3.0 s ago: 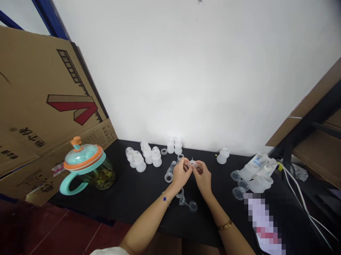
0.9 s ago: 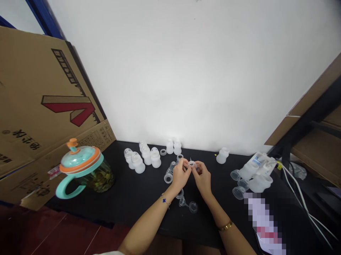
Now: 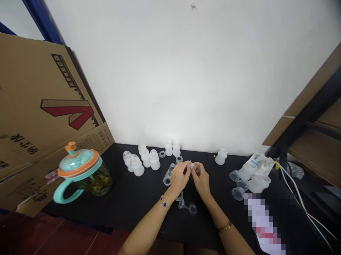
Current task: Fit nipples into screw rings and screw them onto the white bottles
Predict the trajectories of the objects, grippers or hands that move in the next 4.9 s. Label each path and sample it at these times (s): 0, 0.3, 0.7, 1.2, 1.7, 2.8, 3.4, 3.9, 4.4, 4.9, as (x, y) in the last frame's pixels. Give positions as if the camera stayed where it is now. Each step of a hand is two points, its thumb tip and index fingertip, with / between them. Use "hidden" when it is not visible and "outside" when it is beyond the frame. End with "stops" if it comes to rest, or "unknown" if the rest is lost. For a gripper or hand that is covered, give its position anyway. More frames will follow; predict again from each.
right hand: (192, 167)/(193, 164) (192, 167)/(193, 164) (192, 167)/(192, 166) (193, 167)/(191, 165) (192, 167)/(190, 166) (188, 169)/(188, 160) (187, 170)/(187, 161) (186, 172)/(187, 160) (189, 172)/(187, 162) (190, 170)/(188, 161)

